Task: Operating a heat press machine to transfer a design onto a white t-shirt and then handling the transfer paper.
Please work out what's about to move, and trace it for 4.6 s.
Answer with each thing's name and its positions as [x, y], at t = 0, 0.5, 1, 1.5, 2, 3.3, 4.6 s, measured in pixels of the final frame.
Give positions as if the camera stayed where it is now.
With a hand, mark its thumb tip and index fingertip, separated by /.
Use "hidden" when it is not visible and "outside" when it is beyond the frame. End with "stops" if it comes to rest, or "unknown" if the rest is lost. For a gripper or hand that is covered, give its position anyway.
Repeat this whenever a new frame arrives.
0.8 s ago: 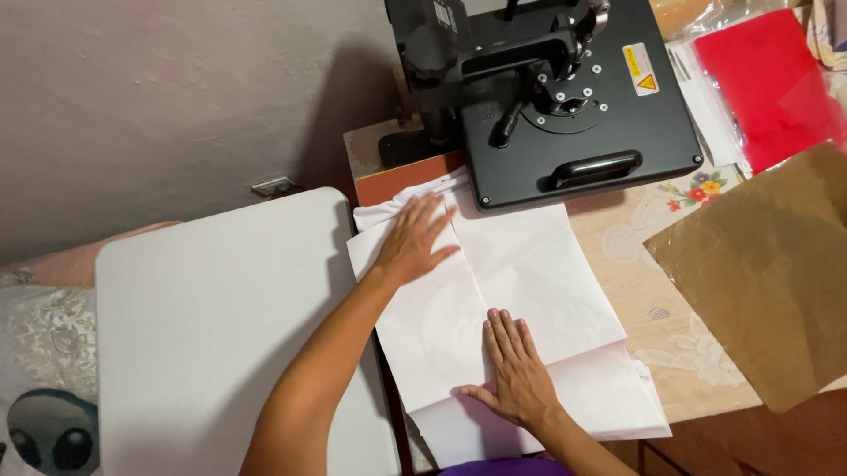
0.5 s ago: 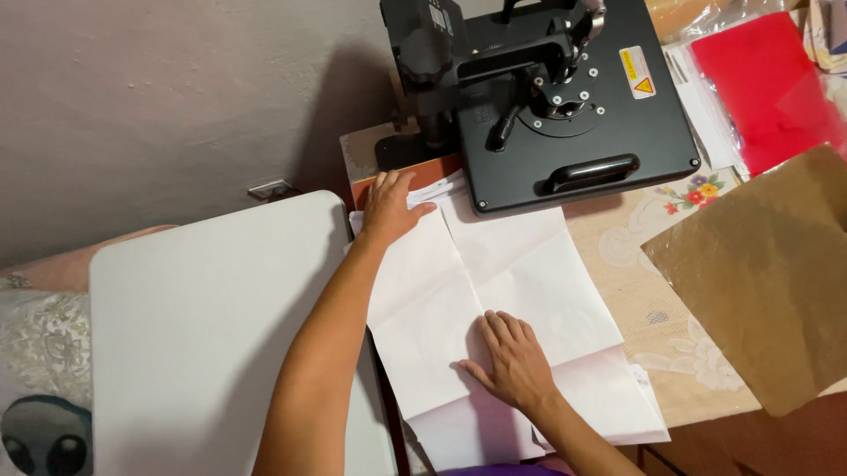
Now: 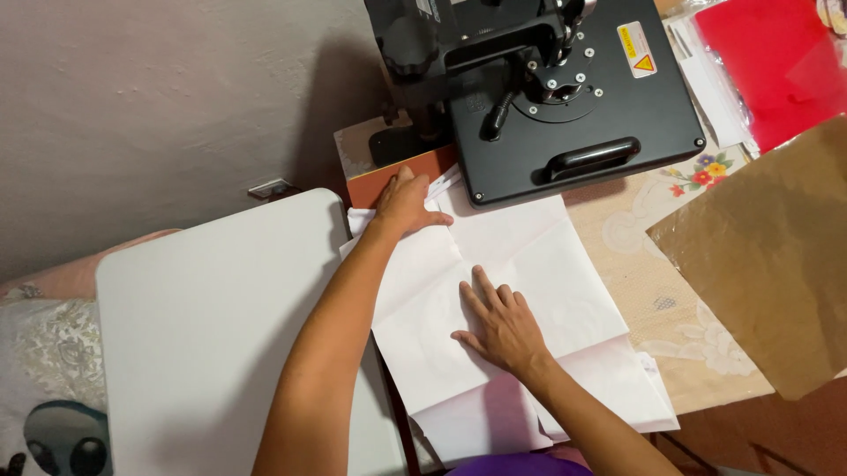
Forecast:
white t-shirt: [441, 188] [442, 189] [445, 191] [433, 192] [426, 190] [437, 184] [370, 214]
left hand: [451, 225]/[425, 195] [461, 196]/[434, 198] [457, 196]/[434, 204] [441, 229]/[429, 198] [414, 217]/[409, 200] [421, 214]/[419, 206] [449, 189]/[432, 190]

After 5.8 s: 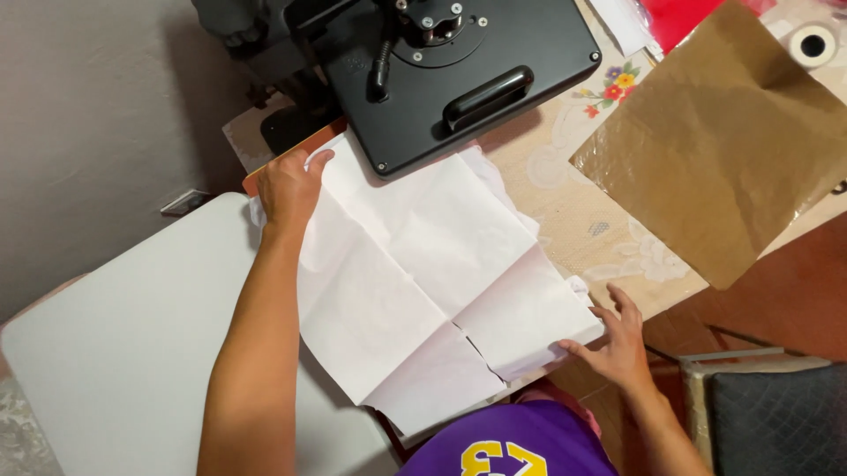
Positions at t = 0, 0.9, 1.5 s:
right hand: [563, 342]/[587, 311] [577, 341]/[572, 303] [577, 355]/[607, 327]

